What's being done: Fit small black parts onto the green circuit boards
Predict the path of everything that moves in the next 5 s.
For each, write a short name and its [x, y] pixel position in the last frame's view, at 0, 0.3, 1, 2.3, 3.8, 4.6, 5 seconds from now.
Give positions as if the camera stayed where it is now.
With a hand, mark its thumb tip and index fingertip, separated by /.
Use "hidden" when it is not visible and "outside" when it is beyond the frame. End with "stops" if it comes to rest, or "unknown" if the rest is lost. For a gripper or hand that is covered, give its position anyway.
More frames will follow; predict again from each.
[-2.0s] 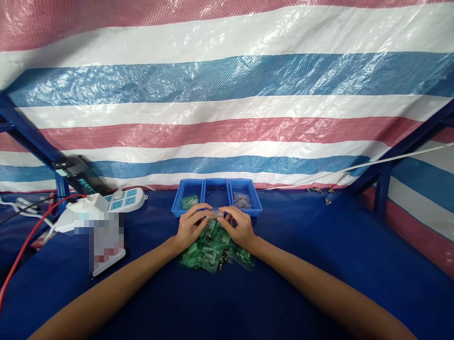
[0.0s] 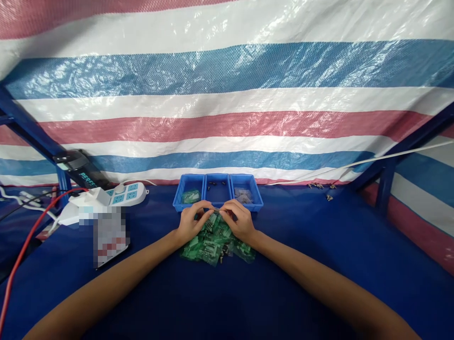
small clear plastic bag: [216, 211] [217, 211] [217, 211] [242, 233] [242, 233] hidden hidden
right hand: [223, 211]/[221, 212] [223, 211]/[222, 212] [222, 212]/[219, 212] [242, 217]/[241, 218] [230, 206]/[227, 207] [223, 209]/[222, 213] [221, 212]/[219, 213]

